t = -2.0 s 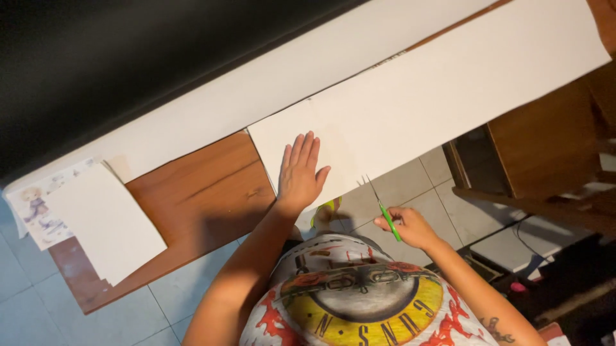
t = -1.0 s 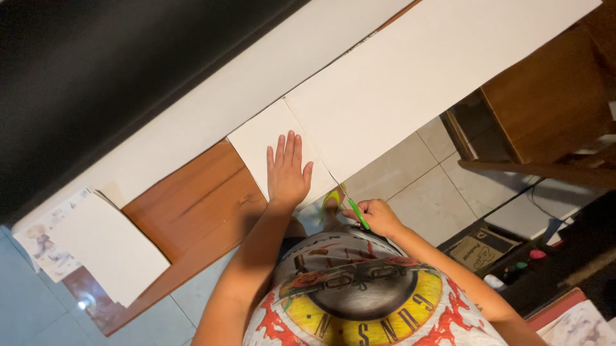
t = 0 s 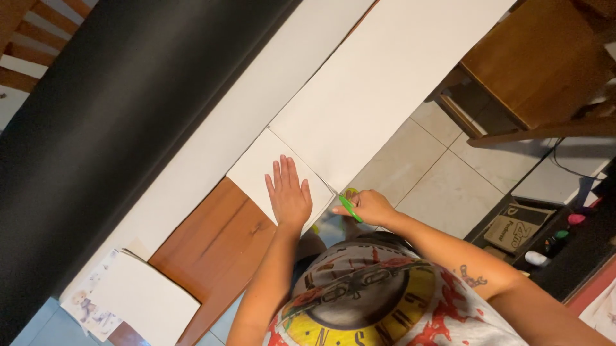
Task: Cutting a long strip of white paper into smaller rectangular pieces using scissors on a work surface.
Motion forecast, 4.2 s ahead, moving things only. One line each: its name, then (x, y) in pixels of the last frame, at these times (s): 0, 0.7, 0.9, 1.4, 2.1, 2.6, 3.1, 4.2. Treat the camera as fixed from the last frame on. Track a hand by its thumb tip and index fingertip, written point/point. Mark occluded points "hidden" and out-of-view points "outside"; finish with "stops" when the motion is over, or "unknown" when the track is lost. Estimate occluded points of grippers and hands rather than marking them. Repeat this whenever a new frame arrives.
green-handled scissors: (344, 200) (340, 194) (334, 189) (328, 185) (322, 180) (318, 176) (316, 173) (303, 163)
right hand: (338, 212)/(356, 219) (333, 204)/(351, 213) (325, 201)/(347, 210) (325, 196)/(340, 208) (326, 193)/(335, 205) (323, 189)/(330, 199) (319, 183)/(325, 195) (305, 173)/(313, 183)

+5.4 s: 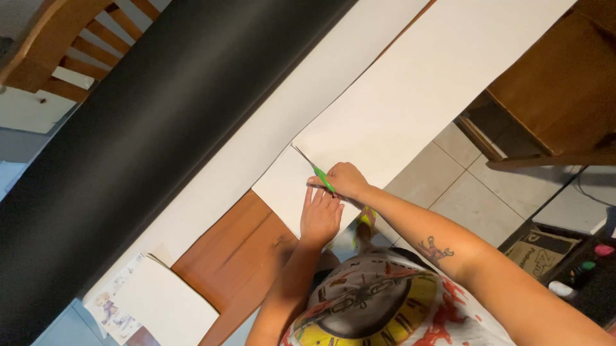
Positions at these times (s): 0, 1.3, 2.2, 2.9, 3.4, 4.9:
green-handled scissors: (318, 171) (307, 147) (300, 204) (252, 233) (262, 217) (301, 154)
white rectangular template sheet: (305, 195) (305, 195) (275, 232) (169, 307) (174, 304) (268, 212)
left hand: (343, 204)/(340, 194) (343, 206)/(344, 189) (269, 241)/(258, 232) (158, 311)/(144, 326) (195, 281)/(162, 289) (250, 243)/(250, 242)
right hand: (319, 182)/(327, 193) (307, 153)/(311, 164) (293, 226)/(301, 208) (246, 251)/(250, 236) (269, 226)/(265, 208) (295, 177)/(294, 174)

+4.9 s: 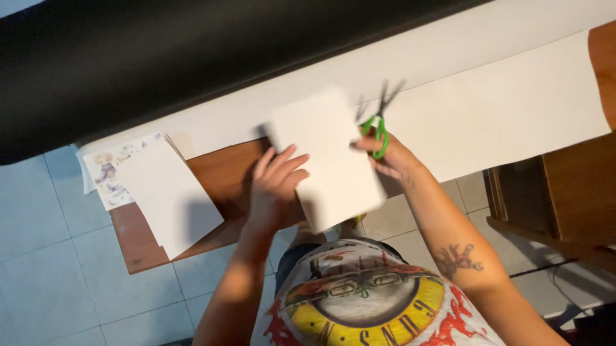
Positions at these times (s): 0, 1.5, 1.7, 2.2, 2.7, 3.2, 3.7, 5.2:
green-handled scissors: (378, 120) (355, 135) (357, 136) (355, 140) (407, 228) (389, 234) (379, 220) (377, 206)
left hand: (304, 179)/(304, 178) (270, 172)/(295, 167) (268, 173)/(294, 167) (273, 171)/(293, 166) (358, 183)/(352, 156) (358, 181)/(355, 155) stops
right hand: (361, 139)/(357, 137) (351, 152)/(362, 137) (355, 154)/(367, 138) (355, 159)/(369, 140) (397, 239)/(403, 243) (381, 242)/(392, 257) (371, 229)/(378, 244) (368, 213)/(376, 232)

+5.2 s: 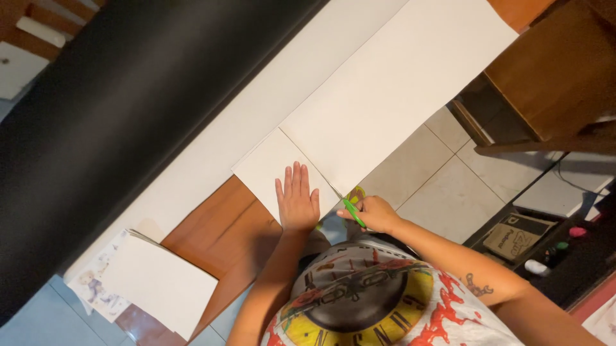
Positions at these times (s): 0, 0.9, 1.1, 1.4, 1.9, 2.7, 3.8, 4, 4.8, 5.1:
green-handled scissors: (347, 204) (343, 196) (338, 194) (337, 191) (332, 187) (322, 181) (313, 171) (315, 172) (304, 164) (303, 163)
right hand: (342, 214)/(359, 227) (334, 205)/(354, 218) (329, 205)/(350, 219) (332, 203)/(350, 216) (336, 200)/(343, 213) (323, 194)/(333, 205) (313, 186)/(320, 197) (314, 184)/(321, 195) (304, 177)/(314, 190) (305, 176)/(314, 189)

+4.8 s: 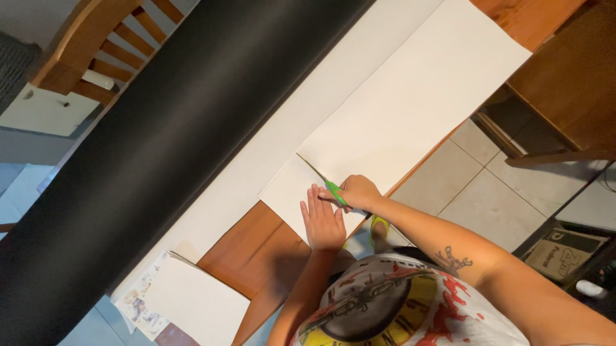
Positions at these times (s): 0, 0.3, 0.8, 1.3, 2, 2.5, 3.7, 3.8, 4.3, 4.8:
green-handled scissors: (329, 185) (328, 183) (322, 178) (317, 175) (311, 167) (330, 177) (390, 124) (386, 126) (378, 125) (360, 134)
white rectangular template sheet: (311, 204) (311, 204) (311, 204) (311, 204) (311, 204) (310, 200) (357, 157) stops
left hand: (340, 208)/(322, 190) (340, 208)/(323, 189) (341, 208)/(324, 190) (341, 209)/(324, 189) (341, 209)/(324, 190) (313, 216)/(285, 208) (172, 328)/(162, 329) (176, 315)/(168, 321) (277, 225)/(265, 220) (310, 179)/(325, 179)
right hand: (330, 197)/(340, 209) (330, 196)/(339, 209) (321, 190)/(333, 204) (314, 184)/(329, 201) (304, 179)/(322, 190) (327, 196)/(337, 184) (375, 142)/(383, 129) (375, 144)/(381, 130) (378, 142)/(378, 130) (372, 149)/(374, 131)

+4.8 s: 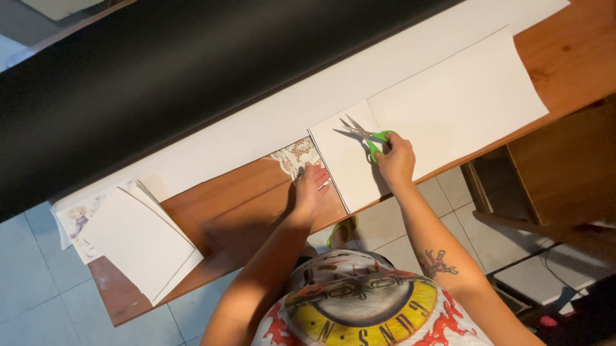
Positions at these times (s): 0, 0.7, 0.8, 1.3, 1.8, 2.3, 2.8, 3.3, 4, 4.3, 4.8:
green-handled scissors: (369, 137) (367, 140) (369, 142) (405, 194) (392, 238) (387, 236) (386, 230) (374, 225) (372, 218) (371, 214) (370, 210)
long white paper strip: (431, 119) (433, 119) (433, 120) (395, 141) (389, 140) stops
white rectangular template sheet: (356, 155) (355, 156) (356, 157) (321, 177) stops
left hand: (306, 162)/(318, 167) (329, 166)/(318, 166) (334, 166)/(323, 165) (300, 186)/(291, 185) (344, 194)/(341, 170) stops
right hand: (375, 156)/(384, 140) (375, 157)/(382, 141) (375, 159)/(383, 142) (390, 206)/(401, 195) (382, 245)/(389, 259) (378, 241)/(386, 256) (375, 236)/(383, 252) (365, 233)/(379, 247) (363, 226)/(377, 242) (367, 226)/(375, 239) (366, 221)/(373, 235)

